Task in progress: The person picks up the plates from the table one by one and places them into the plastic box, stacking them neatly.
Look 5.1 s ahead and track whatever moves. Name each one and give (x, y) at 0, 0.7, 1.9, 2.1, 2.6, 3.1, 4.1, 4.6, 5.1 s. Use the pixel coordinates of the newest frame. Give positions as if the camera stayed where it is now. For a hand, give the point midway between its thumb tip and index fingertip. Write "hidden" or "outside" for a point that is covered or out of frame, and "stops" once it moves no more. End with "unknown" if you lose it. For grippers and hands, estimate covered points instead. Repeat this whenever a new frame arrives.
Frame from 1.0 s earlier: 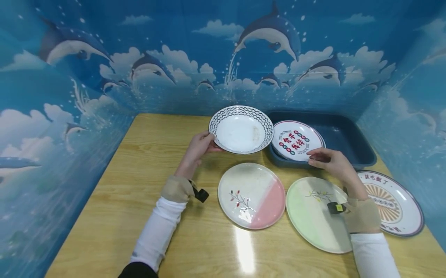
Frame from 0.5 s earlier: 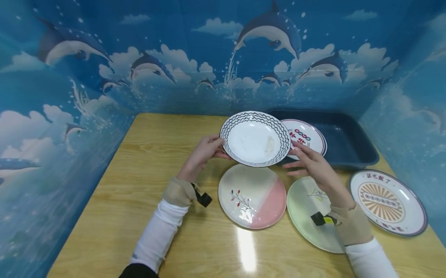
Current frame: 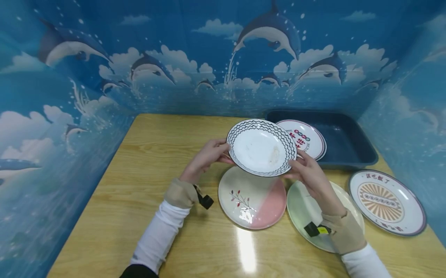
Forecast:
white deep plate with black wavy rim: (261, 148) (263, 154) (310, 131) (307, 134) (303, 134) (297, 135) (300, 143) stops
left hand: (232, 144) (238, 150) (269, 140) (271, 141) (272, 141) (272, 142) (246, 141) (224, 177) (225, 178)
right hand: (290, 153) (296, 156) (337, 139) (335, 142) (331, 144) (324, 144) stops

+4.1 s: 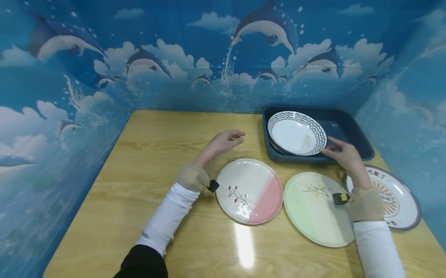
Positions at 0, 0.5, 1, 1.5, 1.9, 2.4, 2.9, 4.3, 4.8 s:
pink and white plate: (249, 192) (249, 192) (249, 191) (247, 189) (246, 185) (236, 164) (240, 144) hidden (308, 131)
left hand: (244, 137) (221, 173) (223, 174) (222, 170) (223, 165) (209, 149) (210, 139) (255, 130) (269, 131)
right hand: (324, 141) (323, 142) (324, 142) (324, 142) (324, 142) (331, 134) (290, 139) unknown

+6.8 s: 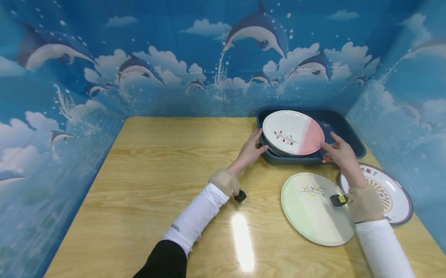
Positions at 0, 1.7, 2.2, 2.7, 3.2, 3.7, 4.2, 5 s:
plate with orange sunburst pattern: (378, 195) (377, 195) (355, 180) (330, 163) (302, 144) (265, 153) (251, 160) (283, 124)
left hand: (265, 136) (264, 136) (264, 136) (260, 135) (257, 135) (231, 142) (221, 153) (253, 126)
right hand: (326, 136) (418, 207) unknown

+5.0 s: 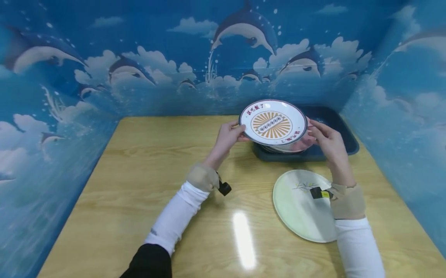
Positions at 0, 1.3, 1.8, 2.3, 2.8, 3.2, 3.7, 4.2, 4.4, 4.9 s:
plate with orange sunburst pattern: (272, 122) (288, 129) stops
green and white plate: (308, 205) (308, 205) (308, 205) (308, 205) (308, 205) (308, 205) (310, 205) (311, 204) (306, 190) (262, 165)
left hand: (243, 124) (264, 126) (262, 128) (255, 133) (256, 132) (257, 133) (257, 133) (244, 134) (239, 135) (231, 149)
right hand: (311, 123) (319, 131) (324, 129) (347, 154) (340, 190) (338, 194) (345, 192) (349, 189) (342, 179) (297, 151)

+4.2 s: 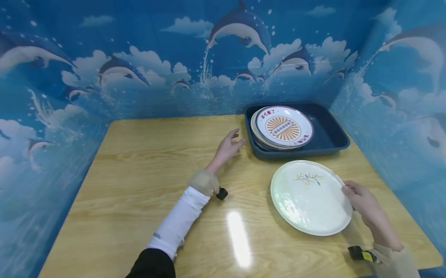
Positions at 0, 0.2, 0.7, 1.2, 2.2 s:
green and white plate: (311, 198) (307, 184) (265, 161) (245, 165) hidden
left hand: (241, 133) (236, 134) (231, 148) (213, 155) unknown
right hand: (344, 182) (338, 172) (294, 147) (273, 150) unknown

